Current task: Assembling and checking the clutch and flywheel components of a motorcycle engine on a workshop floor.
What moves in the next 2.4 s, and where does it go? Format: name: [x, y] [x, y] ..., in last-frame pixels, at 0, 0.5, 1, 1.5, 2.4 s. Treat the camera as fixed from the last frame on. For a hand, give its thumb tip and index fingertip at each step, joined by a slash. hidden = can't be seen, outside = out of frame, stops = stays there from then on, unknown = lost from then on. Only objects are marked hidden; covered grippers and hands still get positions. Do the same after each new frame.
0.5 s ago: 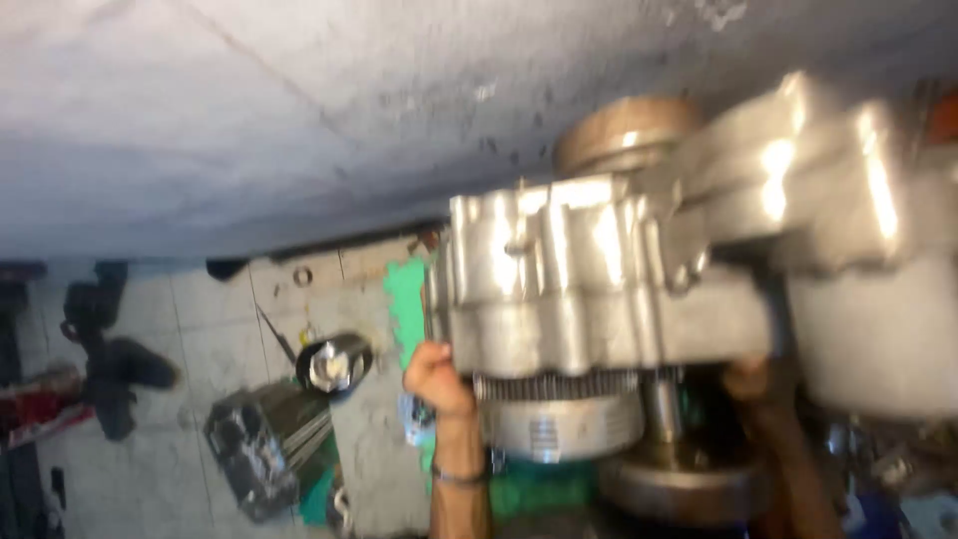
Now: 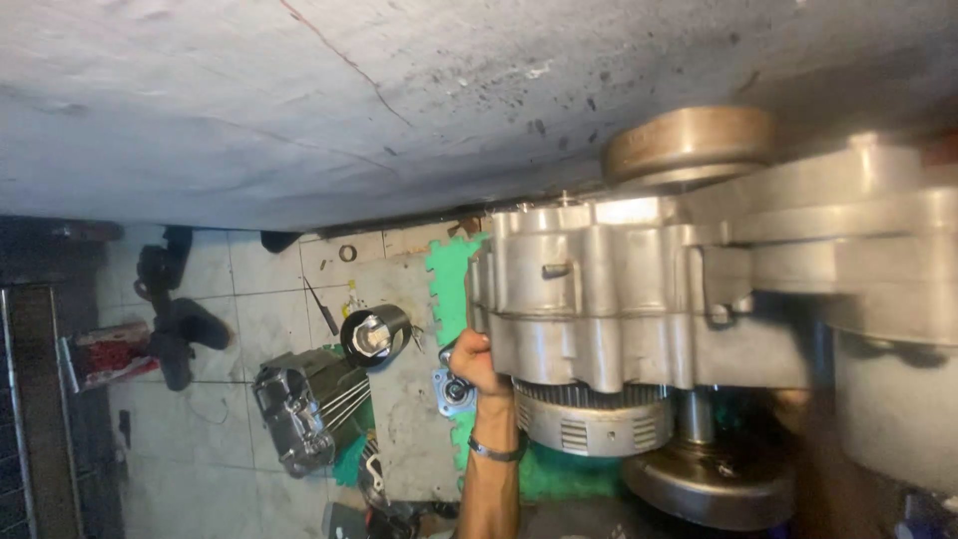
silver motorcycle engine with clutch and flywheel: [674, 314] [684, 339] [674, 314] [644, 284] [626, 272]
left hand: [482, 342]/[485, 334] [477, 359]/[471, 283] [461, 355]/[463, 293] [454, 339]/[471, 317] [437, 318]/[442, 269]
right hand: [859, 390]/[847, 365] [826, 388]/[818, 369] [831, 377]/[827, 358] [763, 286]/[769, 248] [757, 265]/[789, 312]

